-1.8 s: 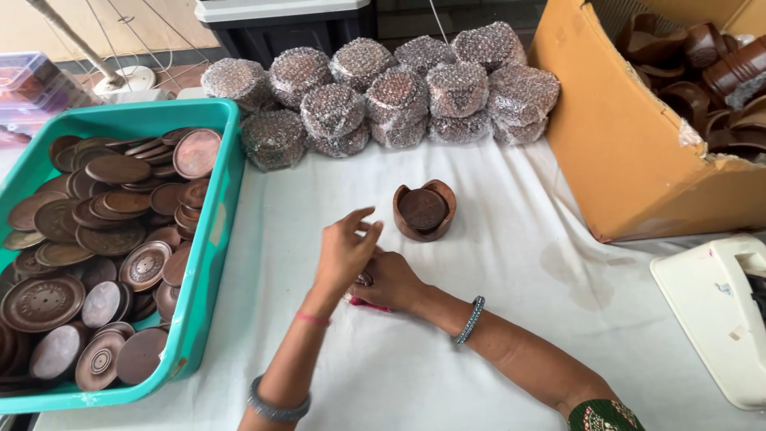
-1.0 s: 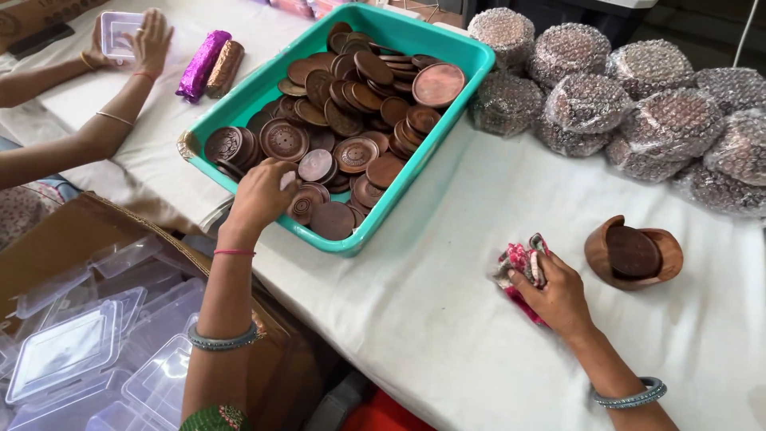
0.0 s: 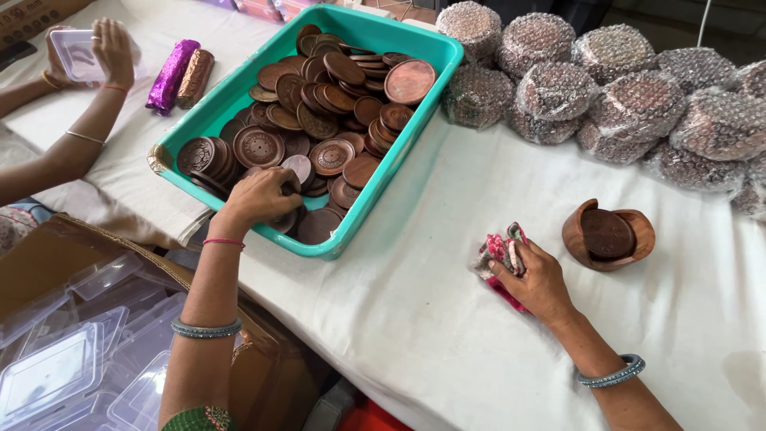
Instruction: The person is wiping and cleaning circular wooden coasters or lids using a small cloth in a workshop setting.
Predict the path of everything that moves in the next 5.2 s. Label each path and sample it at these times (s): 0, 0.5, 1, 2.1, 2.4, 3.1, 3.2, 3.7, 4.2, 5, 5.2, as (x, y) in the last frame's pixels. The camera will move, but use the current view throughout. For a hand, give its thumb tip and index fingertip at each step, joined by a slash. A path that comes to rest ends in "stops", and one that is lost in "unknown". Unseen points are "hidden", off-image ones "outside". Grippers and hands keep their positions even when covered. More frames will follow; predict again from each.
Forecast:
pink patterned cloth: (503, 261) (501, 259) (511, 253) (513, 226) (531, 222) (523, 228) (532, 228) (509, 240) (536, 230) (512, 238) (514, 239)
round wooden coaster: (284, 199) (299, 171) (432, 169) (497, 222) (511, 235) (502, 228) (506, 233) (503, 229) (508, 238) (504, 227) (501, 227)
left hand: (297, 204)/(293, 187) (285, 163)/(292, 150) (414, 157)/(420, 142) (475, 188)/(516, 190) (497, 200)/(527, 196) (496, 197)/(524, 196) (499, 199)/(526, 199) (496, 195)/(524, 198) (514, 205)/(538, 210) (502, 198)/(524, 202) (500, 197)/(525, 205)
right hand: (492, 262)/(501, 254) (491, 263)/(501, 256) (500, 249)/(508, 245) (494, 248)/(509, 212) (514, 238)/(524, 207) (507, 256)/(503, 229) (513, 246)/(516, 217) (497, 265)/(492, 240) (521, 240)/(530, 215) (496, 262)/(491, 236) (495, 261)/(499, 249)

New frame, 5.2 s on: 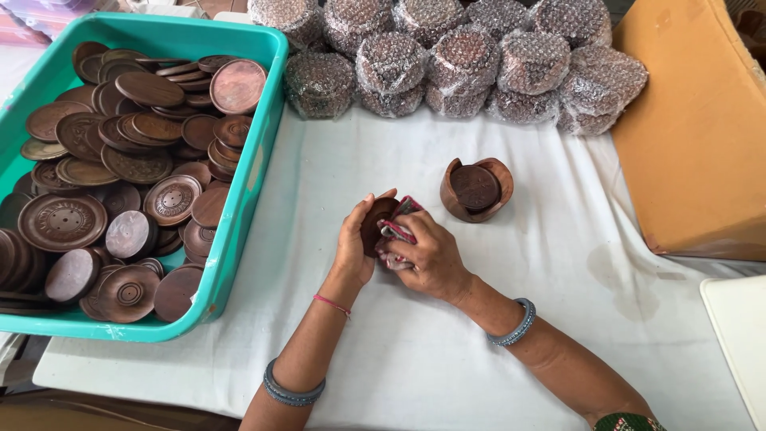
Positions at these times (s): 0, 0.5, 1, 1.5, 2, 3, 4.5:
pink patterned cloth: (396, 232) (404, 220) (394, 233) (393, 235) (423, 221) (395, 238) (430, 211)
round wooden coaster: (381, 225) (385, 227) (386, 224) (390, 221) (384, 223) (383, 221) (408, 234)
left hand: (368, 197)/(397, 193) (379, 199)/(406, 199) (365, 197)/(405, 195) (379, 194)/(403, 192) (359, 190)/(381, 202) (365, 195)/(389, 183) (434, 247)/(420, 213)
right hand: (387, 260)/(386, 248) (389, 247)/(391, 225) (380, 260)/(375, 234) (380, 265)/(378, 246) (417, 217)/(416, 202) (381, 263)/(379, 233) (423, 222)/(419, 202)

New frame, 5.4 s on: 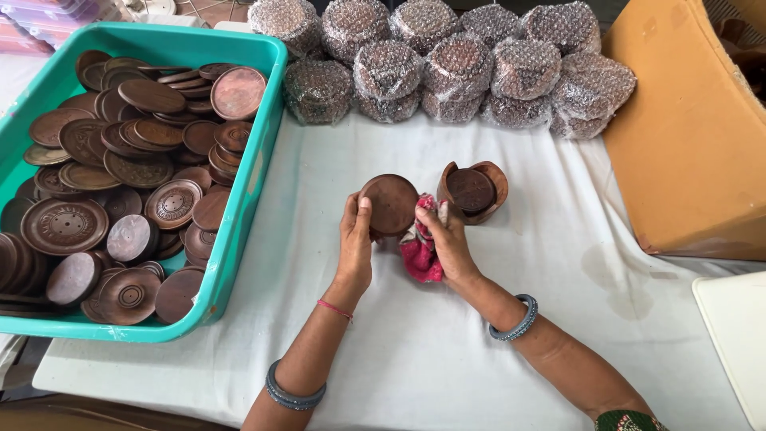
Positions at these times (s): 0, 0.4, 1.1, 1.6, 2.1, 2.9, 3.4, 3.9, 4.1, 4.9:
pink patterned cloth: (421, 243) (430, 236) (400, 222) (401, 220) (402, 232) (404, 239) stops
round wooden coaster: (389, 205) (393, 205) (474, 184) (480, 189) (472, 192) stops
ring-carved wooden coaster: (129, 296) (129, 296) (129, 296) (129, 296) (129, 296) (129, 296) (123, 282) (142, 252) (159, 254) (159, 254)
left hand: (364, 196)/(376, 193) (375, 199)/(375, 186) (478, 194)/(491, 184) (472, 207)/(479, 194) (327, 215)/(332, 197) (88, 263)/(80, 249) (100, 286)/(102, 256) (105, 253)/(94, 222) (80, 249)/(86, 219) (70, 256)/(72, 240)
right hand: (420, 211)/(415, 216) (420, 224)/(419, 214) (403, 233)/(414, 218) (403, 234)/(412, 224) (394, 241)/(401, 222) (389, 243)/(399, 229) stops

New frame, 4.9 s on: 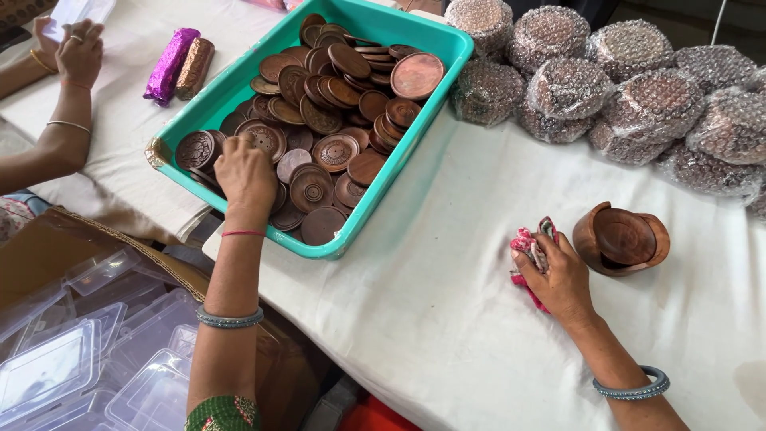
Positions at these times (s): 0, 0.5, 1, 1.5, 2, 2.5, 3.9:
stack of wooden coasters: hidden hidden hidden hidden (278, 177) (300, 163) (307, 173)
left hand: (261, 169)/(266, 158) (274, 198)/(273, 170) (289, 195)/(268, 158) (272, 189)/(254, 156) (267, 178)/(251, 143) (272, 157)/(245, 121) (290, 207)/(292, 145)

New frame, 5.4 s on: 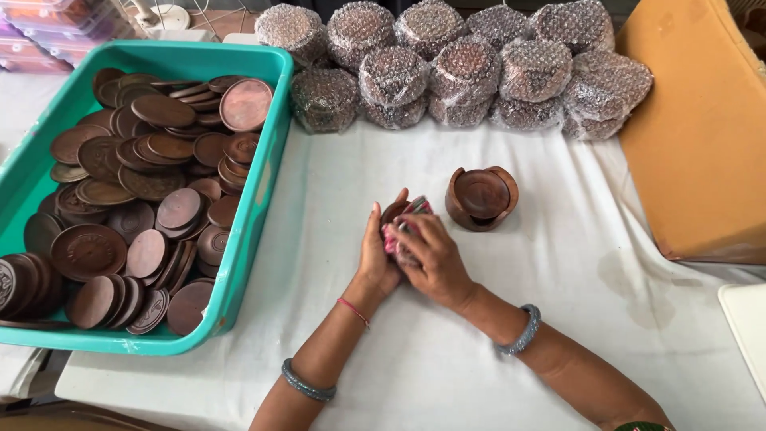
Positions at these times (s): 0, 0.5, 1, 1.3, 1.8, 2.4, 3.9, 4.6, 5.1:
pink patterned cloth: (403, 231) (417, 214) (401, 244) (418, 222) (405, 234) (407, 238) (423, 224) (435, 248) (426, 256)
dark wooden coaster: (395, 223) (399, 242) (389, 230) (400, 240) (393, 237) (394, 234) (399, 250) (395, 233) (393, 222)
left hand: (373, 204)/(409, 190) (380, 212)/(419, 205) (354, 208)/(390, 191) (373, 211)/(413, 198) (367, 210)/(411, 201) (367, 209)/(408, 201) (416, 248)/(396, 256) (395, 221)/(389, 201) (369, 215)/(374, 210)
right hand: (396, 250)/(392, 221) (405, 233)/(402, 205) (394, 263)/(384, 236) (409, 236)/(408, 206) (395, 254)/(386, 226) (394, 259)/(385, 231) (409, 239)/(407, 205) (418, 233)/(415, 227) (415, 229)/(421, 241)

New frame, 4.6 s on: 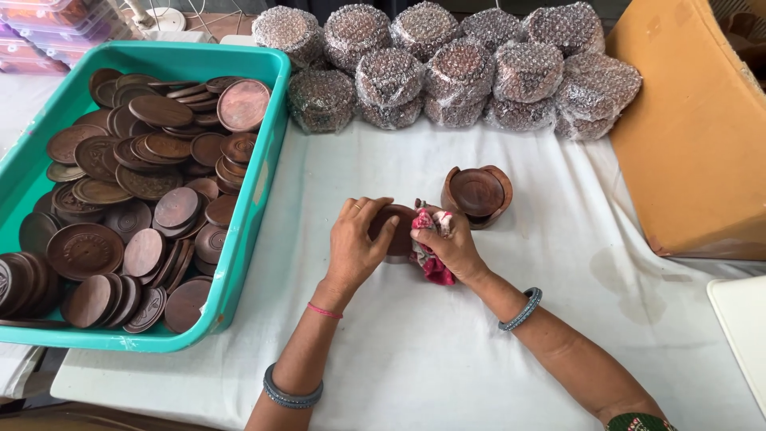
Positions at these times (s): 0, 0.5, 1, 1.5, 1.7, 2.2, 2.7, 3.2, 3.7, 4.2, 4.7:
pink patterned cloth: (433, 244) (424, 252) (435, 243) (435, 248) (438, 245) (438, 245) (435, 248) (422, 256) (410, 250) (395, 256) (423, 224)
dark wooden coaster: (394, 230) (392, 219) (400, 229) (397, 232) (401, 226) (402, 229) (398, 228) (393, 225) (404, 241) (393, 221) (398, 232)
left hand: (394, 218)/(387, 198) (368, 211)/(372, 207) (394, 218)/(398, 213) (391, 214)/(390, 202) (389, 213)/(396, 206) (399, 215)/(401, 201) (388, 210)/(392, 203) (372, 211)/(380, 197) (387, 215)/(426, 206) (365, 206)/(398, 188) (377, 208)/(414, 195)
right hand: (416, 229)/(414, 223) (413, 226)/(419, 238) (417, 232)/(423, 236) (416, 236)/(426, 242) (420, 228)/(424, 232) (422, 231)/(426, 234) (421, 230)/(426, 234) (407, 240)/(410, 240) (391, 259)/(396, 222) (395, 261)/(385, 225) (412, 231)/(412, 204)

